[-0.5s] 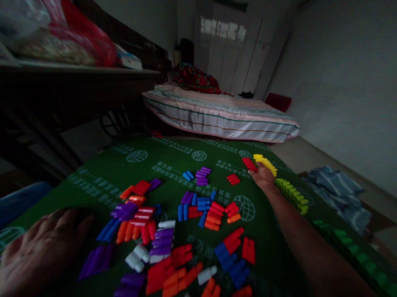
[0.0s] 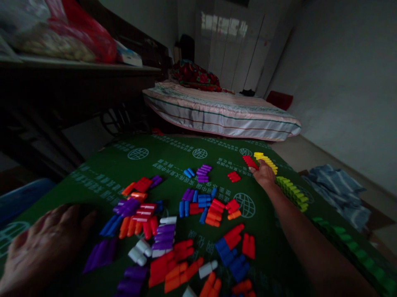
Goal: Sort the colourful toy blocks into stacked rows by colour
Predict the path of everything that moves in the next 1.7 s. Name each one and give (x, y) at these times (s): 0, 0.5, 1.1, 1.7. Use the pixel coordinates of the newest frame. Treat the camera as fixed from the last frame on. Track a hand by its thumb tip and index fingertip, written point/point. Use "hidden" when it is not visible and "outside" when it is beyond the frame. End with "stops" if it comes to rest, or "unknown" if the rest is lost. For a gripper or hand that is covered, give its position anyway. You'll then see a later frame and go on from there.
right hand: (251, 167)/(258, 161) (236, 199)/(230, 193) (246, 225)/(236, 218) (199, 223)/(195, 223)

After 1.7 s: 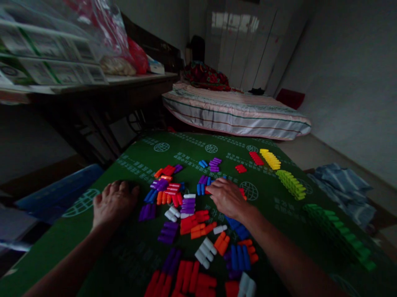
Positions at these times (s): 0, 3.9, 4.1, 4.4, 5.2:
red toy block: (209, 191) (262, 168) stops
right hand: (212, 197)/(208, 198) (239, 172)/(238, 170) (239, 173)/(238, 171) (242, 176)/(240, 173) (242, 176)/(240, 173)

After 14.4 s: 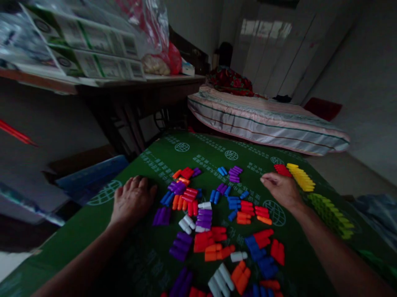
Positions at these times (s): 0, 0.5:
right hand: (262, 179)/(259, 180) (190, 203)/(190, 198)

